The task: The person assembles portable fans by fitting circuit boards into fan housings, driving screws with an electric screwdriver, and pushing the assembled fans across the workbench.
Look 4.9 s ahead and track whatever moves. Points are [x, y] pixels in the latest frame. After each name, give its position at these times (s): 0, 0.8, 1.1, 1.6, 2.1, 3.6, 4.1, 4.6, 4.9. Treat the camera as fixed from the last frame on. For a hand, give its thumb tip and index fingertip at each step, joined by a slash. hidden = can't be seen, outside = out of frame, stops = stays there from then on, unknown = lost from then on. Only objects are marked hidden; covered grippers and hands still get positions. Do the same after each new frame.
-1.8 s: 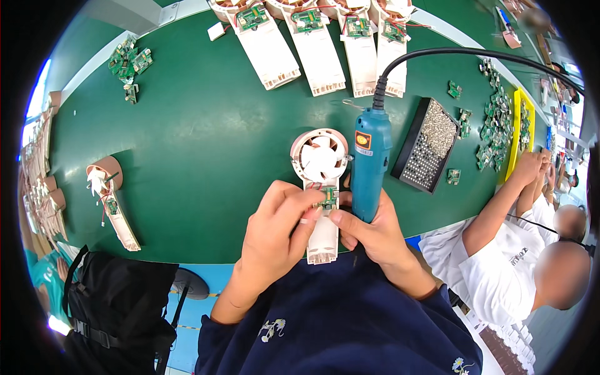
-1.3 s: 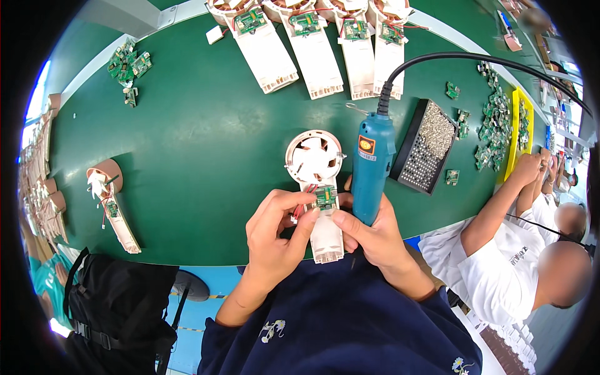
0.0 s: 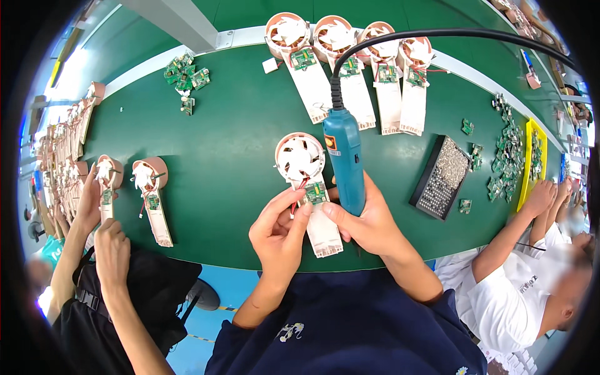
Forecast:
teal electric screwdriver: [345, 162] [360, 155] [364, 167] [378, 162] [372, 165] [513, 196] [506, 220] [495, 254] [488, 239]
pink and white fan housing: [312, 191] [265, 141] [250, 76] [257, 72] stops
pink and white fan housing: hidden [155, 202] [155, 202] [155, 195] [158, 191] [375, 187] [380, 185] [387, 184] [389, 184]
left hand: [306, 209]/[300, 191] [261, 148]/[255, 135] [245, 81]/[242, 72] [155, 199]/[142, 191] [154, 197]/[152, 190] [385, 189]/[377, 183] [389, 187]/[383, 186] stops
right hand: [327, 206]/[332, 178] [333, 194]/[340, 168] [341, 202]/[346, 175] [350, 196]/[354, 170] [341, 205]/[341, 185] [527, 237]/[527, 156] [510, 259]/[502, 182] [530, 292]/[542, 222] [511, 285]/[517, 208]

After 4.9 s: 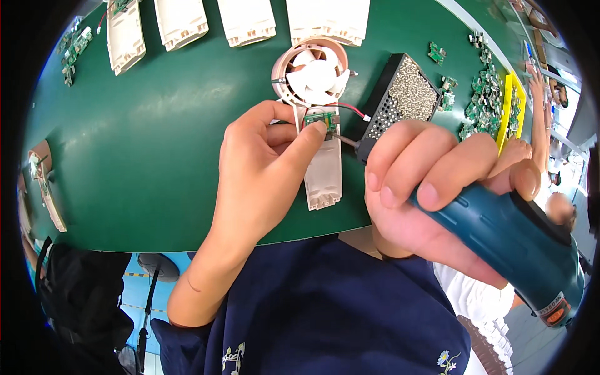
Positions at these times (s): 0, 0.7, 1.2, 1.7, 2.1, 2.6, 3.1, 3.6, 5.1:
teal electric screwdriver: [483, 230] [469, 196] [351, 127] [348, 132] [350, 133] [341, 131] [326, 136] [339, 139] outside
pink and white fan housing: [319, 124] [309, 130] [279, 160] [280, 164] [281, 168] [270, 164] [270, 168] [268, 166] [394, 0]
left hand: [318, 125]/[307, 129] [307, 129]/[303, 128] [274, 165]/[278, 155] [270, 170]/[275, 156] [257, 167]/[272, 157] [272, 202]/[246, 152] [276, 186]/[280, 162] [269, 173]/[257, 174] outside
right hand: [506, 304]/[549, 194] [478, 232]/[446, 155] [304, 174]/[322, 145] [302, 178]/[317, 150] [305, 180]/[312, 151] [300, 174]/[311, 147] [284, 190]/[301, 153] [289, 195]/[307, 153] [397, 11]/[406, 1]

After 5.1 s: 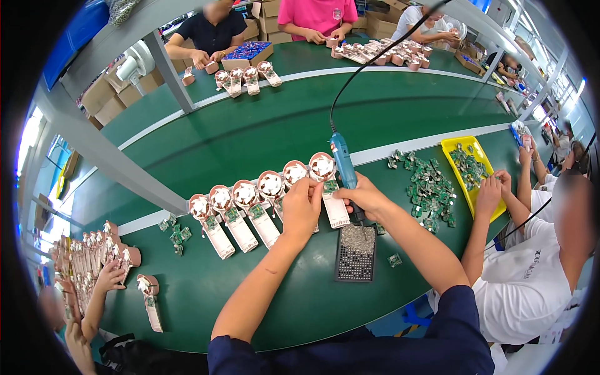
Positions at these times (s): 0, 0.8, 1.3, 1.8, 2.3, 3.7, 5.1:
teal electric screwdriver: [346, 171] [349, 166] [344, 168] [388, 200] [372, 223] [435, 212] [441, 207]
pink and white fan housing: hidden hidden [181, 300] [181, 300] [188, 300] [302, 287] [300, 280]
left hand: [321, 185]/[316, 187] [324, 189]/[322, 184] [326, 199]/[324, 187] [183, 298]/[166, 286] [185, 298]/[181, 293] [302, 289]/[287, 284] [363, 239]/[361, 235]
right hand: [333, 195]/[337, 182] [336, 188]/[345, 177] [339, 190]/[347, 179] [381, 204]/[374, 191] [364, 242]/[360, 226] [460, 230]/[425, 186] [458, 219]/[430, 187]

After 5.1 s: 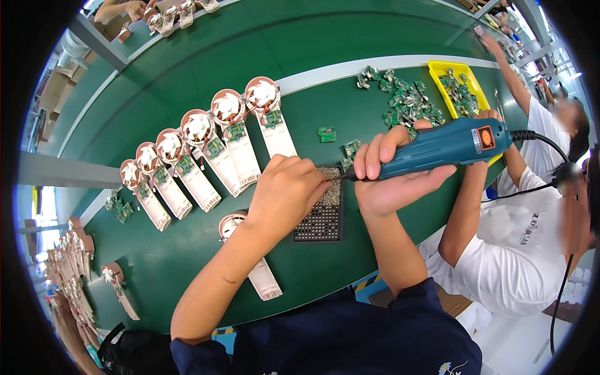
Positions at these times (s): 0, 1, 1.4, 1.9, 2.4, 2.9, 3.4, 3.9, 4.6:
teal electric screwdriver: [436, 150] [459, 238] [427, 280] [367, 296] [305, 310] [285, 312] [278, 313] [271, 316] [367, 250]
pink and white fan housing: [248, 255] [248, 255] [248, 255] [248, 255] [257, 251] [260, 251] [262, 251] [261, 251] [258, 255]
left hand: [325, 186]/[321, 180] [318, 253]/[314, 246] [300, 282]/[290, 276] [257, 276]/[243, 268] [261, 271]/[250, 249] [260, 263]/[251, 249] [260, 263]/[252, 250] [261, 262]/[251, 249] [253, 264]/[251, 249]
right hand: [460, 171]/[419, 117] [500, 257]/[472, 181] [477, 302]/[443, 233] [417, 325]/[358, 255] [334, 352]/[290, 278] [308, 358]/[267, 286] [304, 360]/[252, 285] [294, 362]/[247, 294] [408, 277]/[354, 214]

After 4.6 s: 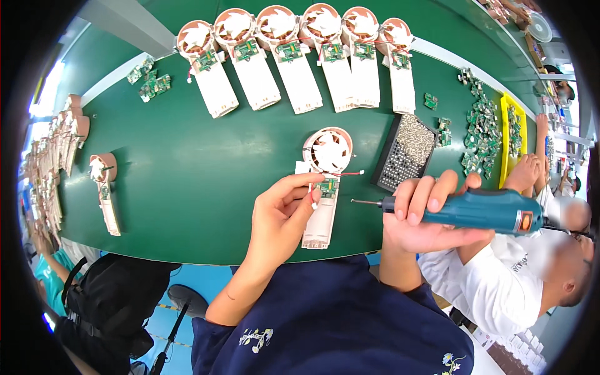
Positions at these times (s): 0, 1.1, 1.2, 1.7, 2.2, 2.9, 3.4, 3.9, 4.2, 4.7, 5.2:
teal electric screwdriver: [469, 210] [455, 193] [458, 197] [455, 186] [460, 188] [456, 183] [457, 183] [455, 185] [454, 187] [464, 206] [462, 231]
pink and white fan housing: [325, 187] [194, 184] [192, 146] [198, 108] [197, 105] [196, 98] stops
pink and white fan housing: [105, 192] [105, 192] [105, 192] [105, 192] [105, 192] [105, 192] [106, 192] [109, 191] [115, 190] [215, 195] [315, 193]
left hand: [316, 195]/[320, 177] [195, 193]/[195, 179] [186, 149]/[188, 138] [192, 110]/[195, 102] [190, 108]/[191, 99] [194, 101]/[193, 87] [110, 188]/[97, 177] [106, 192]/[96, 180] [110, 191]/[103, 181] [210, 200]/[204, 195] [311, 206]/[313, 193]
right hand: [487, 244]/[478, 176] [475, 211]/[458, 163] [476, 214]/[458, 165] [475, 202]/[458, 153] [475, 206]/[456, 157] [473, 199]/[453, 152] [476, 197]/[454, 152] [474, 201]/[452, 152] [474, 204]/[452, 154] [484, 231]/[467, 168] [480, 268]/[474, 190]

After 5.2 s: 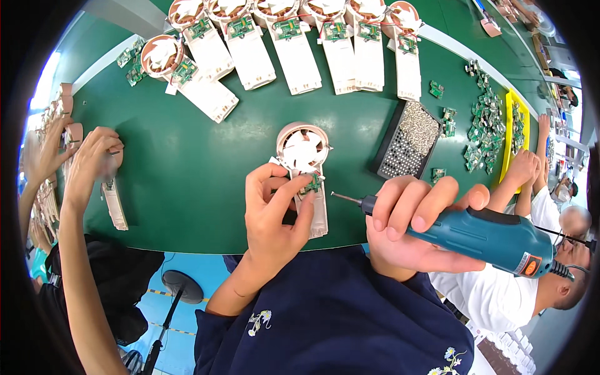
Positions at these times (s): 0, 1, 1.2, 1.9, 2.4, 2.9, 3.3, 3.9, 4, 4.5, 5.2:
teal electric screwdriver: [469, 234] [444, 226] [448, 200] [433, 164] [437, 168] [448, 192] [423, 265] [390, 283] [406, 280] [374, 160] [353, 149]
left hand: [305, 193]/[307, 180] [307, 190]/[305, 177] [307, 189]/[304, 177] [306, 191]/[303, 178] [306, 190]/[305, 177] [311, 192]/[306, 177] [312, 194]/[307, 178] [311, 194]/[308, 179] [311, 194]/[309, 178] [311, 208]/[306, 169] [304, 189]/[300, 176]
right hand: [483, 274]/[486, 192] [472, 272]/[466, 169] [479, 251]/[465, 149] [475, 194]/[438, 120] [479, 199]/[444, 120] [483, 237]/[463, 138] [444, 313]/[451, 225] [403, 301]/[399, 246] [422, 315]/[432, 238] [336, 190]/[352, 174] [323, 192]/[332, 167]

